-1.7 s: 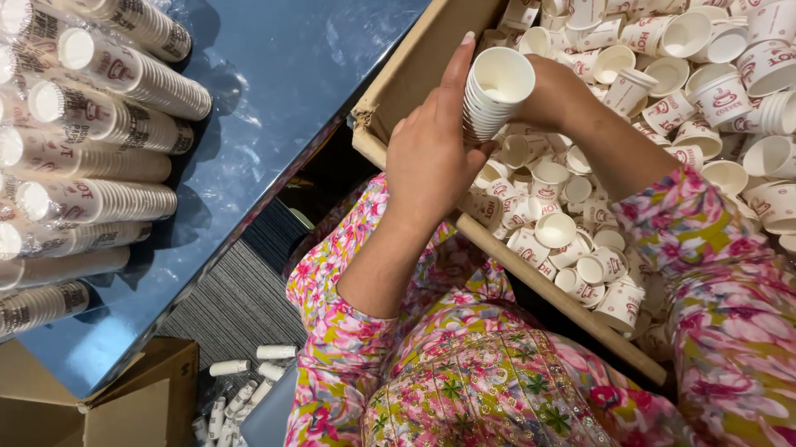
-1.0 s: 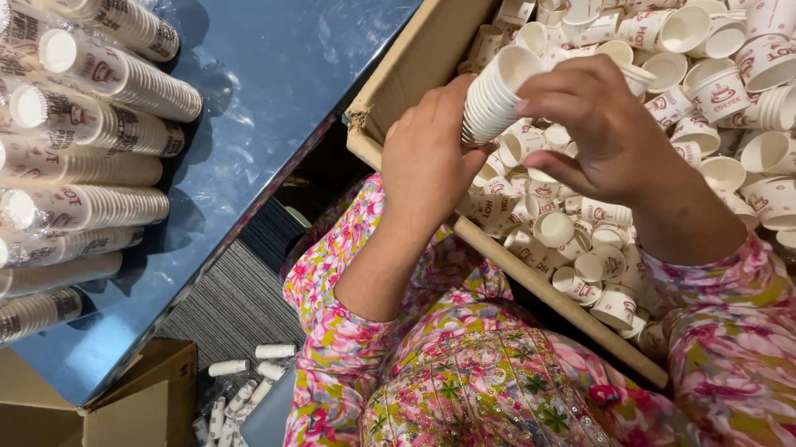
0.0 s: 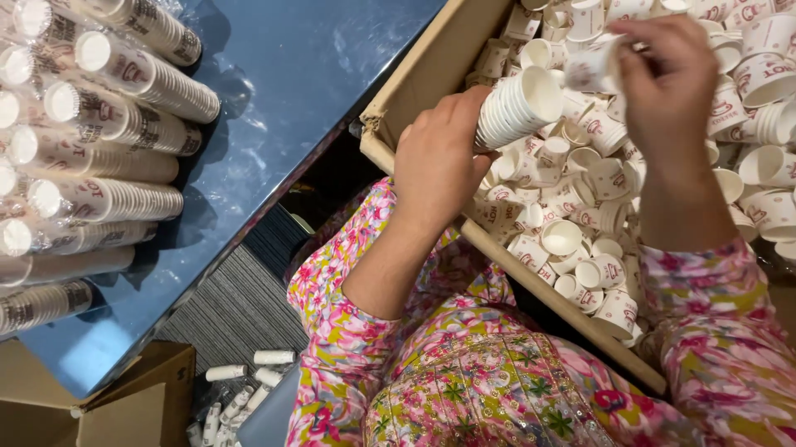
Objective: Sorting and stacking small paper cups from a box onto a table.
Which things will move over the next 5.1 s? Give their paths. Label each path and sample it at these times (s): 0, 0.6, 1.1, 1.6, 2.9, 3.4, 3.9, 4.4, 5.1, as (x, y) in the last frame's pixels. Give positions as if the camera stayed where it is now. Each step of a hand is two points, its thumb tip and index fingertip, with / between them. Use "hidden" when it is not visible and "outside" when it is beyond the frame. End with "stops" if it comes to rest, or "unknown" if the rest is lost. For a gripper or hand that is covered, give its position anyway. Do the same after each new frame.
tall stack of paper cups: (514, 109) (512, 105) (502, 110) (497, 106) (526, 118) (536, 128) (524, 120) (527, 121) (541, 141)
small printed paper cup: (595, 67) (533, 76) (506, 74) (498, 66) hidden hidden hidden hidden hidden
small printed paper cup: hidden hidden hidden hidden hidden (594, 68) (541, 78) (545, 79) hidden
left hand: (485, 159)/(485, 89) (505, 163)/(479, 63) (508, 173)/(505, 71) (505, 161)/(494, 61) (506, 183)/(517, 70) (504, 191)/(527, 75) (505, 186)/(521, 71) (506, 185)/(520, 72) (502, 200)/(537, 90)
right hand: (619, 59)/(607, 39) (547, 132)/(548, 61) (523, 143)/(545, 40) (542, 136)/(531, 123) (541, 169)/(521, 149) (624, 75)/(632, 63) (521, 158)/(520, 157) (530, 154)/(527, 136) (617, 92)/(628, 81)

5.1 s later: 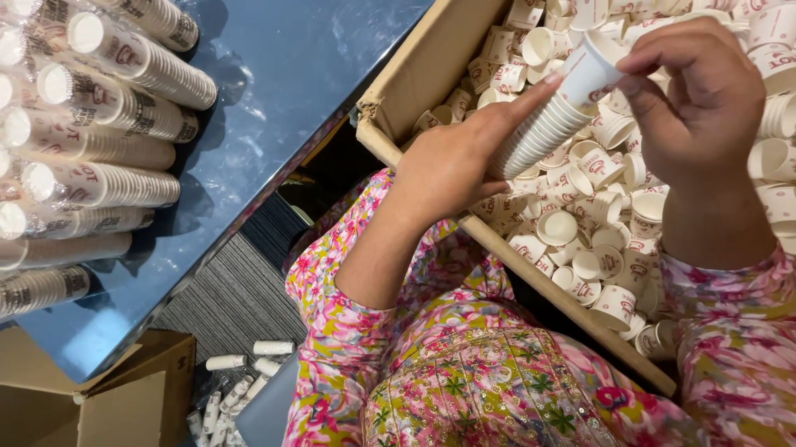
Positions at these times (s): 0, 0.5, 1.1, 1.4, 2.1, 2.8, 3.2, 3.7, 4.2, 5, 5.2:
tall stack of paper cups: (545, 129) (528, 85) (565, 82) (568, 72) (489, 74) (291, 257) (292, 267) (282, 228) (269, 288) (281, 307) (282, 305)
clear plastic sleeve: hidden hidden (174, 34) (181, 36) (249, 126) (294, 353) (336, 307) (296, 353) (297, 352) (257, 394) (309, 393)
small printed paper cup: (592, 70) (543, 10) hidden hidden hidden hidden hidden hidden hidden hidden hidden
left hand: (504, 190)/(543, 76) (523, 171)/(485, 53) (226, 6)/(197, 7) (234, 10)/(212, 18) (314, 157)/(279, 161) (341, 362)/(312, 338) (382, 329)/(357, 284) (313, 358)/(307, 341) (261, 368)/(283, 342) (333, 369)/(275, 370) (310, 376)/(297, 376)
right hand: (624, 80)/(636, 69) (524, 173)/(589, 8) (553, 142)/(638, 12) (562, 133)/(620, 26) (505, 132)/(489, 64) (320, 285)/(267, 180) (328, 309)/(265, 195) (338, 291)/(298, 186) (288, 338)/(252, 199) (286, 321)/(254, 241) (285, 321)/(256, 244)

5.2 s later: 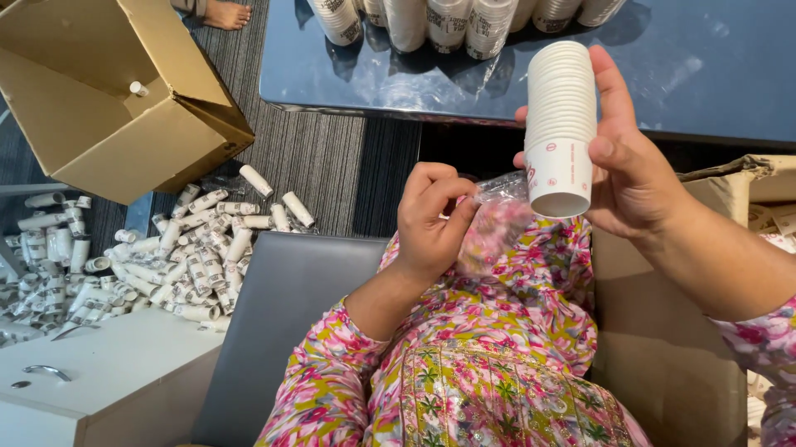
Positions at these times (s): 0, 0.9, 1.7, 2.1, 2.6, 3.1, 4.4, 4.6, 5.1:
tall stack of paper cups: (560, 127) (534, 132) (533, 130) (530, 136) (552, 153) (574, 116) (567, 136) (558, 138) (503, 176)
clear plastic sleeve: (500, 211) (451, 180) (458, 162) (465, 180) (475, 198) (505, 229) (480, 195) (484, 200) (466, 192)
left hand: (480, 198)/(476, 187) (404, 112)/(408, 129) (444, 199)/(420, 163) (445, 196)/(437, 185) (472, 209)/(468, 163) (484, 218)/(485, 196) (508, 226)/(465, 132) (504, 222)/(464, 129) (508, 217)/(459, 131)
right hand: (596, 145)/(589, 54) (574, 150)/(571, 49) (568, 148)/(568, 65) (560, 154)/(562, 68) (555, 211)/(628, 58) (532, 192)/(674, 79) (526, 205)/(643, 121) (521, 205)/(628, 128) (549, 194)/(533, 173)

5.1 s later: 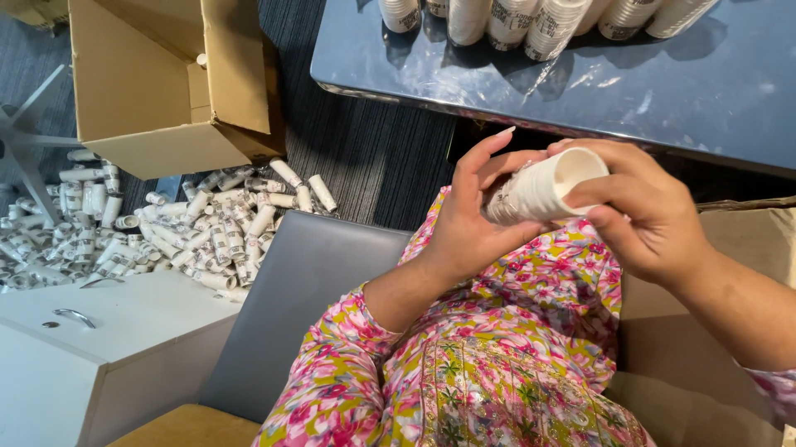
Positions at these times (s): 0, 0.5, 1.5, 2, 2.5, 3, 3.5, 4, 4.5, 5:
tall stack of paper cups: (547, 189) (508, 201) (536, 214) (529, 219) (527, 207) (533, 228) (579, 276) (713, 210) outside outside
clear plastic sleeve: (507, 202) (487, 187) (539, 214) (529, 219) (529, 205) (533, 224) (579, 276) (713, 210) outside outside
left hand: (548, 231)/(507, 141) (553, 257)/(581, 220) (555, 221)/(556, 194) (533, 210)/(533, 196) (548, 244)/(519, 194) (526, 203)/(517, 198) (557, 223)/(550, 210) (681, 250)/(687, 157) outside outside
right hand: (596, 210)/(580, 188) (549, 236)/(547, 154) (560, 202)/(556, 165) (554, 209)/(544, 172) (554, 205)/(567, 168) (553, 218)/(595, 169) (558, 218)/(569, 191) (693, 168)/(714, 145) outside outside

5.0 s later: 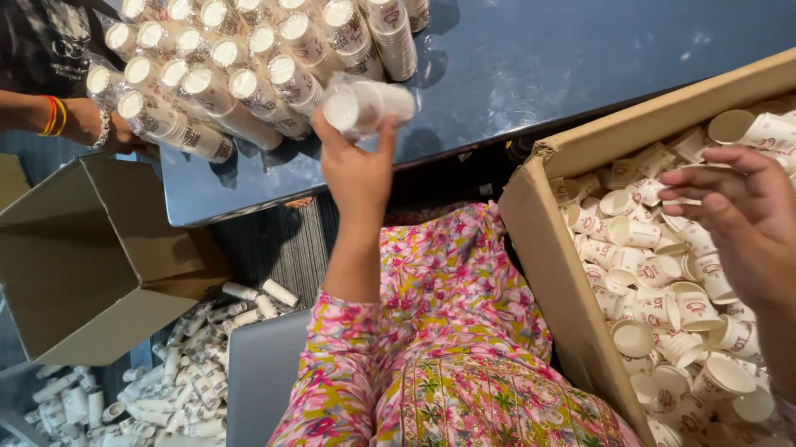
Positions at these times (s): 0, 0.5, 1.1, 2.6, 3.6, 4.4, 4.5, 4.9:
tall stack of paper cups: (369, 106) (359, 74) (562, 66) stops
clear plastic sleeve: (369, 106) (359, 74) (562, 66) stops
short stack of paper cups: hidden hidden outside (740, 243) (741, 262) (756, 260) (757, 263) (740, 253)
small printed paper cup: hidden hidden hidden (699, 265) (746, 261) hidden hidden hidden
small printed paper cup: hidden hidden hidden hidden outside (765, 259) (765, 262) hidden
small printed paper cup: hidden hidden hidden hidden hidden (794, 300) (786, 294) outside
left hand: (393, 118)/(325, 95) (376, 94)/(313, 78) outside (744, 277)/(767, 218) (723, 292)/(792, 234) (746, 284)/(785, 246) (745, 287)/(794, 249) (732, 284)/(774, 203)
right hand: (711, 195)/(714, 167) outside (775, 293)/(783, 285) (726, 298)/(740, 259) outside outside (785, 299)/outside outside

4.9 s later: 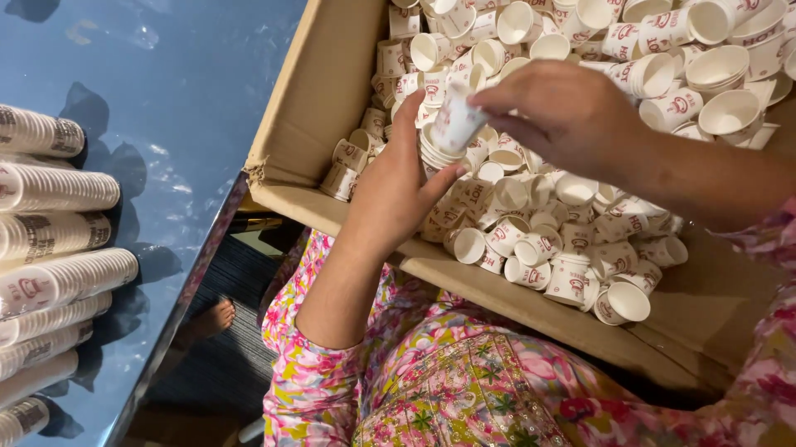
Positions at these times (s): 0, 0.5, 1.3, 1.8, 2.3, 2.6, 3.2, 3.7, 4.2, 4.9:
short stack of paper cups: (440, 147) (444, 147) (458, 149) (453, 147) (456, 152) (433, 134) (441, 152) (439, 133) (452, 149) (455, 142)
small printed paper cup: (458, 119) (446, 139) hidden hidden hidden hidden hidden hidden hidden hidden
small printed paper cup: hidden (518, 80) (465, 136) (457, 138) hidden hidden hidden hidden hidden hidden
small printed paper cup: hidden hidden hidden (521, 81) (465, 127) (435, 123) hidden hidden hidden hidden
small printed paper cup: hidden hidden hidden hidden hidden (465, 157) (451, 131) (442, 123) hidden hidden
small printed paper cup: hidden hidden hidden hidden hidden hidden hidden (469, 180) (460, 136) (459, 132)
left hand: (461, 171)/(415, 93) (459, 172)/(438, 108) (470, 180)/(460, 103) (460, 175)/(449, 108) (471, 181)/(443, 79) (449, 159)/(426, 108) (454, 184)/(418, 83) (446, 169)/(429, 86) (459, 187)/(440, 80) (456, 183)/(448, 91)
right hand: (489, 121)/(475, 98) (540, 94)/(517, 87) (491, 138)/(473, 124) (524, 98)/(512, 58) (499, 140)/(482, 119) (495, 175)/(478, 162) (491, 137)/(479, 116) (502, 172)/(471, 167) (506, 156)/(477, 145) (551, 81)/(548, 70)

